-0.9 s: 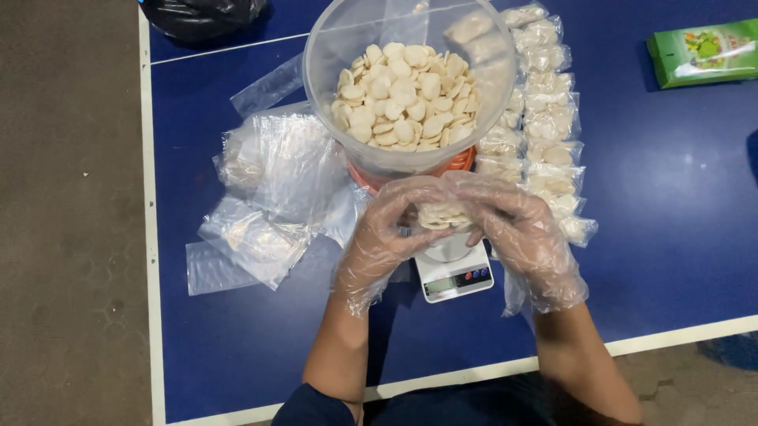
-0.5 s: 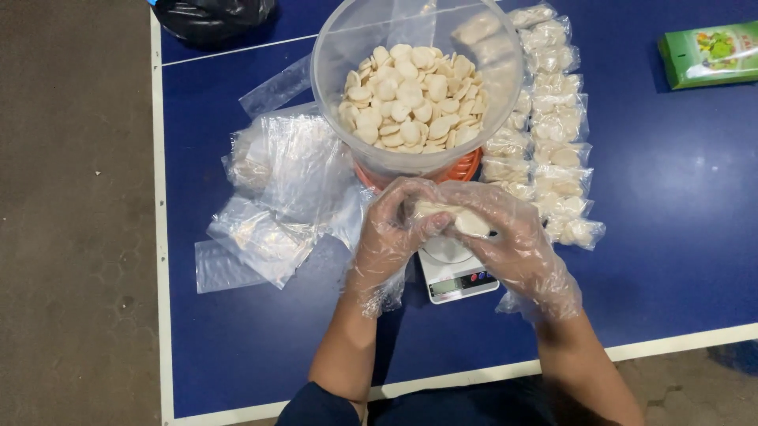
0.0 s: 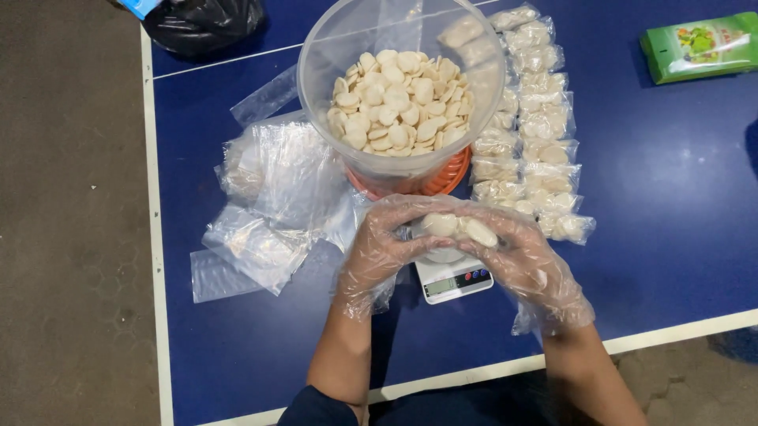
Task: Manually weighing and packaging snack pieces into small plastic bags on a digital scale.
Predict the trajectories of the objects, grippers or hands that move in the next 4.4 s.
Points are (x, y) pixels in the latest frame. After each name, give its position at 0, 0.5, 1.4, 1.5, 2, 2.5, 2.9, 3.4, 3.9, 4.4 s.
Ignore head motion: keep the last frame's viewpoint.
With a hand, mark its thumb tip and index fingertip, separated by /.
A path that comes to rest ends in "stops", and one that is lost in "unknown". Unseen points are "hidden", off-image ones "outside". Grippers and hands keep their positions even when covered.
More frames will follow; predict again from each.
small plastic bag filled with snack pieces: (457, 230) (463, 277) (573, 241) (573, 240) (571, 255) stops
empty clear plastic bag: (226, 273) (226, 273) (226, 273) (226, 273) (226, 273) (233, 292) (312, 251) (353, 199) (372, 210) (387, 211)
left hand: (463, 247)/(455, 208) (438, 270)/(443, 224) (386, 259)/(386, 212) (356, 258)/(352, 213) (276, 277)/(230, 276) (257, 296)/(252, 291) (288, 271)/(286, 262) (285, 222)/(313, 182) (346, 181)/(337, 170) (384, 201)/(353, 185)
right hand: (458, 243)/(452, 218) (461, 290)/(467, 260) (592, 247)/(608, 226) (590, 250)/(617, 226) (613, 256)/(652, 240) (628, 261)/(645, 247) (632, 263)/(646, 247) (624, 262)/(637, 248) (617, 259)/(629, 245) (631, 261)/(647, 249)

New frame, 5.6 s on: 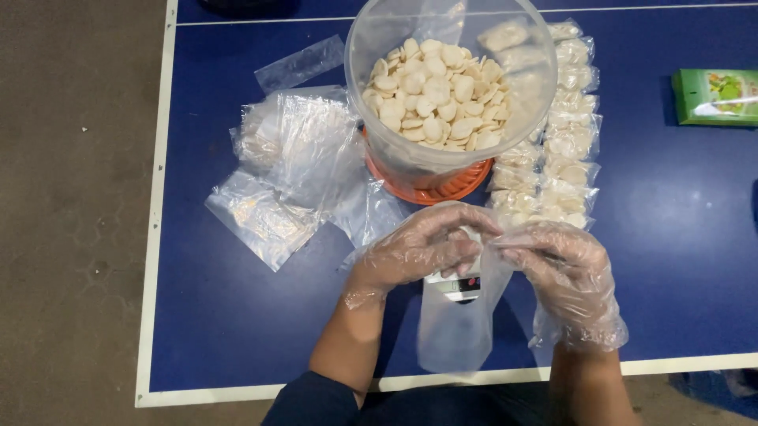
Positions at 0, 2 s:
empty clear plastic bag: (459, 305) (489, 290)
left hand: (478, 249)/(500, 232) (470, 265)/(503, 235)
right hand: (501, 255)/(503, 244) (552, 278)/(492, 297)

